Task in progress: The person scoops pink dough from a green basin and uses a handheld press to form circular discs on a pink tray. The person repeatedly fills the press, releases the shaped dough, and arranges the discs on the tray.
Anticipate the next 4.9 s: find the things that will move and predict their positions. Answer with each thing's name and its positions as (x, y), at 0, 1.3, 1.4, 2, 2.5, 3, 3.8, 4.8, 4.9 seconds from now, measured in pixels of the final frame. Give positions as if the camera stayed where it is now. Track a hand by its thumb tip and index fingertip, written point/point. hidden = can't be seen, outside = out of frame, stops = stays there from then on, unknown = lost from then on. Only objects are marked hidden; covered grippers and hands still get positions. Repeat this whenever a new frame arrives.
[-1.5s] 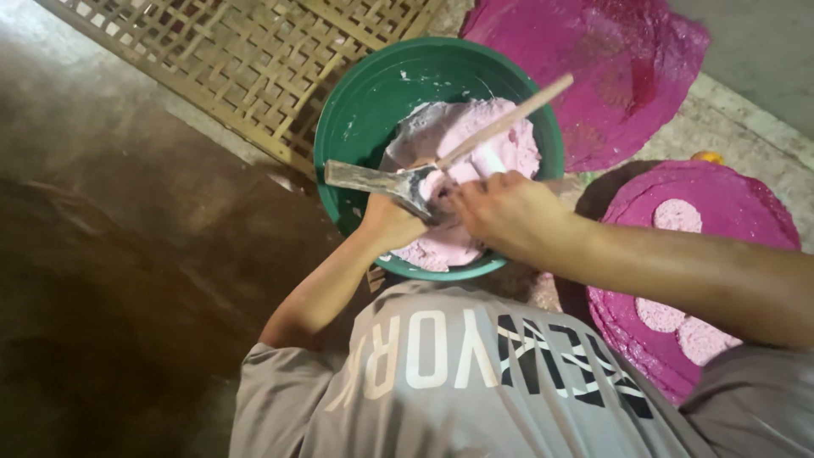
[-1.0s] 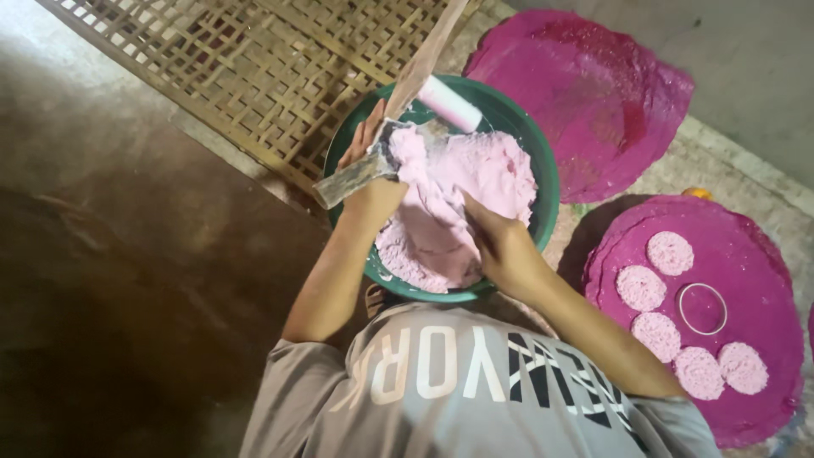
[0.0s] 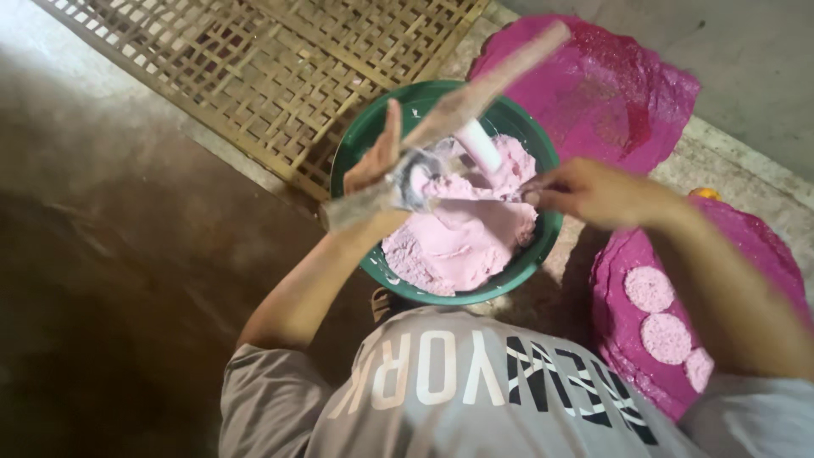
wooden press body with brass cylinder: (412, 186) (352, 126) (351, 123) (314, 107) (485, 273) (652, 356) (743, 333) (724, 308) (726, 307)
wooden press plunger with white piston: (460, 114) (386, 43) (385, 46) (364, 27) (637, 300) (735, 383) outside (765, 311) (769, 311)
table knife: (490, 196) (415, 160) (405, 174) (401, 218) (382, 232) stops
thin white ring mold: (699, 299) (699, 299) (699, 299) (699, 299) (699, 299) (699, 299) (720, 295) (711, 300) (711, 300)
left hand: (428, 167)/(394, 103) (372, 136)/(355, 95) (372, 130)/(344, 69) (343, 139)/(357, 116) (509, 319)/(530, 297) (666, 383)/(689, 369) (721, 246)/(763, 247) (686, 210)/(699, 222) (692, 209)/(703, 221)
right hand: (520, 193)/(505, 189) (410, 182)/(409, 149) (400, 196)/(400, 166) (421, 204)/(413, 169) (640, 311)/(634, 249) (750, 431)/(757, 362) outside/(753, 387) (799, 335)/(769, 385) (802, 335)/(776, 384)

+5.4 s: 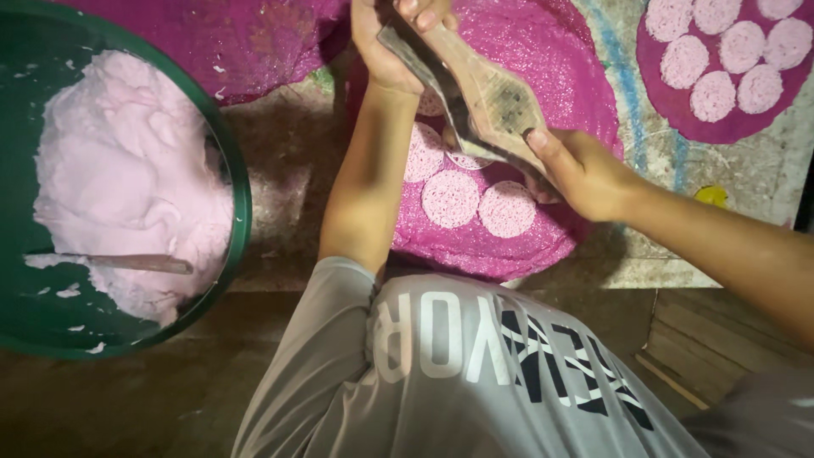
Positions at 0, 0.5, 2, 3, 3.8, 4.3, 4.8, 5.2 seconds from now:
wooden press body with brass cylinder: (463, 122) (472, 117) (719, 186) (731, 190) (723, 176) (696, 171) (562, 159) (489, 131)
wooden press plunger with white piston: (501, 104) (513, 92) (768, 229) (770, 232) (767, 217) (745, 205) (611, 158) (525, 102)
thin white ring mold: (469, 142) (469, 142) (480, 145) (548, 95) (558, 91) (520, 86) (474, 129) (474, 129)
pink dough disc: (469, 150) (469, 150) (469, 150) (469, 150) (280, 130) hidden hidden hidden
right hand: (538, 131)/(535, 181) (554, 118)/(567, 174) (740, 277)/(695, 219) (744, 278)/(699, 218) (734, 270)/(684, 211) (716, 264)/(660, 209) (640, 216)/(578, 198) (568, 118)/(570, 174)

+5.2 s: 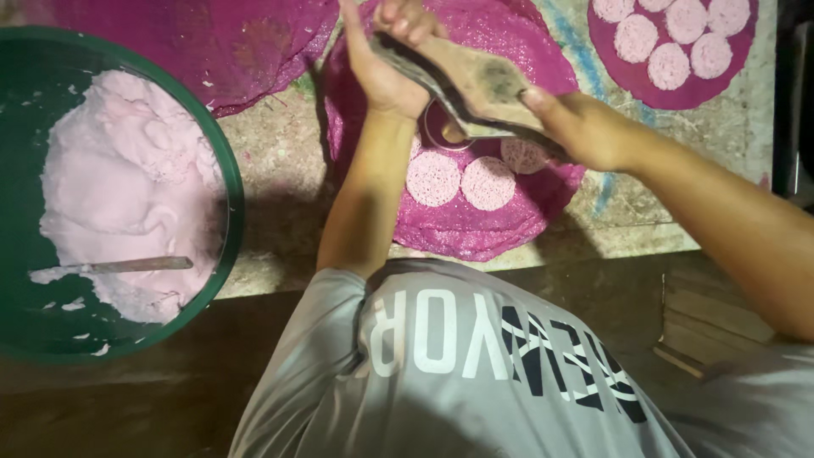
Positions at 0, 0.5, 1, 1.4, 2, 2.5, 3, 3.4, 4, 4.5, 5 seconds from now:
wooden press body with brass cylinder: (460, 114) (463, 108) (441, 112) (455, 100) (477, 82) (574, 88) (623, 141) (627, 142) (637, 175) (589, 200) (237, 407)
wooden press plunger with white piston: (490, 84) (489, 80) (469, 87) (480, 74) (509, 63) (610, 86) (663, 133) (668, 136) (659, 150) (651, 161) outside
thin white ring mold: (452, 122) (452, 122) (452, 122) (452, 122) (452, 122) (452, 122) (452, 122) (456, 123) (514, 50) stops
left hand: outside/(386, 25) (356, 12)/(388, 41) outside/(374, 31) outside/(385, 13) (414, 66)/(423, 84) (437, 152)/(454, 117) (448, 152)/(457, 98) (471, 158)/(449, 73) (609, 176)/(648, 77) (593, 287)/(657, 217) (172, 420)/(236, 368)
right hand: (531, 94)/(543, 150) (519, 90)/(542, 129) (504, 97)/(517, 135) (515, 82)/(527, 120) (547, 82)/(549, 125) (623, 129)/(577, 133) (654, 185)/(605, 168) (656, 192)/(608, 174) (649, 197)/(602, 239) (619, 244)/(556, 245) outside/(330, 397)

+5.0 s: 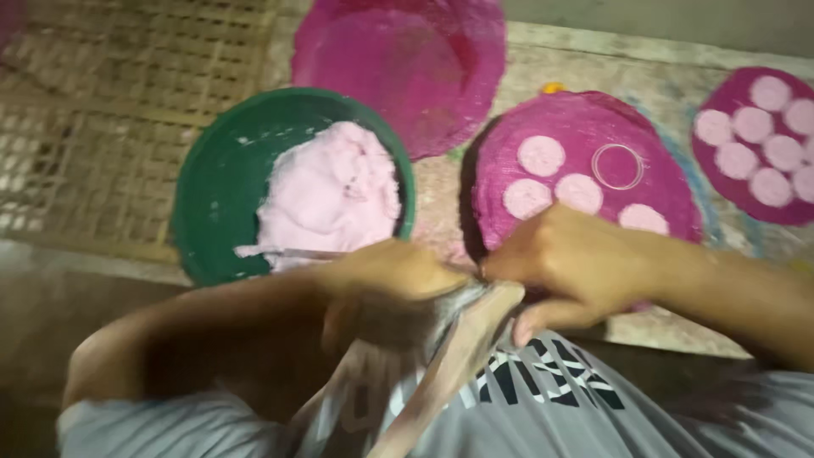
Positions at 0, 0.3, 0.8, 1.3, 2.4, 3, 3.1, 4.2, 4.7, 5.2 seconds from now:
wooden press body with brass cylinder: (426, 312) (332, 290) (339, 246) (334, 239) (211, 269) (216, 265) (218, 264) (300, 233) (292, 229) (278, 243)
wooden press plunger with white piston: (464, 350) (454, 365) (399, 169) (387, 162) (197, 194) (183, 202) (186, 201) (325, 158) (320, 151) (302, 154)
table knife: (295, 253) (295, 253) (295, 253) (295, 253) (295, 253) (291, 210) (289, 208) hidden hidden hidden
left hand: (385, 308)/(432, 285) (289, 321)/(327, 292) (363, 275)/(369, 256) (356, 263)/(358, 241) (247, 265)/(232, 251) (235, 242)/(199, 237) (239, 241)/(201, 237) (338, 233)/(306, 202) (327, 234)/(300, 201) (304, 230)/(270, 191)
right hand: (519, 340)/(522, 278) (489, 328)/(495, 303) (421, 190)/(384, 156) (445, 193)/(434, 174) (334, 216)/(309, 192) (308, 209)/(299, 199) (309, 207)/(297, 197) (358, 215)/(346, 204) (348, 221)/(339, 212) (330, 232)/(322, 219)

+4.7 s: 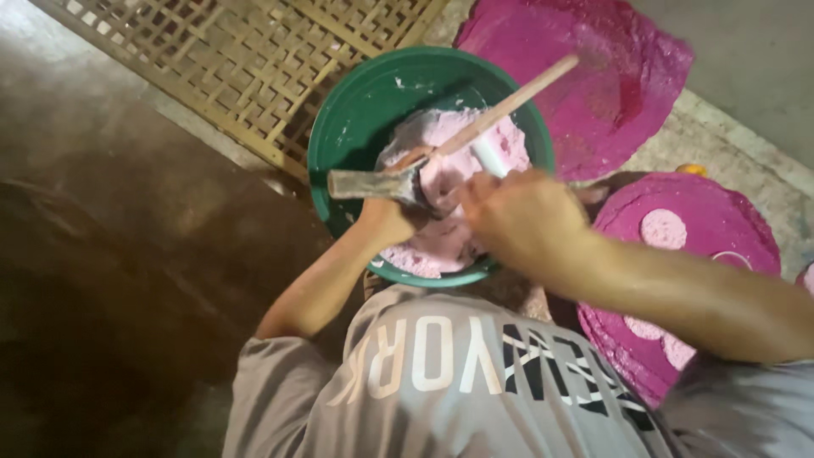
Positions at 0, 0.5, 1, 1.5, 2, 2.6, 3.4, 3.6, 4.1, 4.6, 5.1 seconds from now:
wooden press body with brass cylinder: (413, 188) (405, 196) (382, 188) (358, 159) (385, 131) (404, 135) (655, 348) (718, 342) outside outside outside
wooden press plunger with white piston: (483, 130) (478, 126) (448, 111) (386, 66) (382, 20) (463, 38) (786, 408) (792, 380) outside outside outside
table knife: hidden hidden (449, 186) (445, 153) (452, 131) (420, 178) (386, 228) stops
round pink mesh tray: (678, 282) (678, 282) (678, 282) (678, 282) (678, 282) (678, 282) (678, 282) (678, 282) (628, 267) (634, 283) (666, 291)
left hand: (442, 209)/(436, 166) (434, 196)/(427, 145) (412, 177)/(401, 126) (395, 156)/(357, 99) (410, 130)/(359, 66) (426, 160)/(433, 153) (652, 386)/(683, 360) (699, 364)/(733, 344) (628, 170)/(625, 165) (556, 244)/(549, 224) (605, 290)/(600, 219)
right hand: (500, 213)/(495, 200) (476, 214)/(476, 198) (505, 197)/(493, 183) (481, 181)/(469, 152) (466, 162)/(458, 134) (484, 201)/(485, 145) (746, 420)/(794, 380) outside/(724, 385) (725, 455)/(749, 431) (760, 440)/(779, 405) (728, 431)/(753, 398)

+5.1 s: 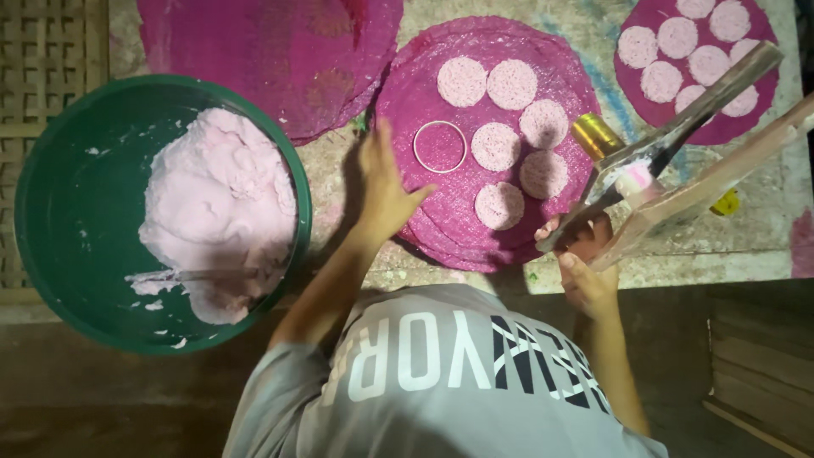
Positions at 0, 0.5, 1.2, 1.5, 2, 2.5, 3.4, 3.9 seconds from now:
wooden press body with brass cylinder: (623, 172) (629, 167) (556, 152) (468, 170) (423, 157) (390, 158) (390, 142) (378, 126)
wooden press plunger with white piston: (672, 206) (679, 195) (614, 163) (515, 152) (446, 121) (404, 121) (405, 112) (393, 99)
thin white ring mold: (440, 146) (411, 105) (404, 164) stops
round pink mesh tray: (487, 142) (482, 146) (490, 147) (467, 140) stops
left hand: (432, 183)/(377, 123) (430, 133)/(382, 58) (399, 208)/(384, 178) (379, 144)/(362, 107) (304, 74)/(336, 73) (284, 96)/(303, 95) (289, 81)/(308, 81) (276, 57)/(306, 60)
right hand: (563, 259)/(578, 210) (566, 250)/(588, 205) (545, 244)/(547, 197) (547, 217)/(498, 214) (493, 127)/(496, 175) (437, 128)/(470, 168) (437, 120)/(470, 162) (429, 115)/(449, 145)

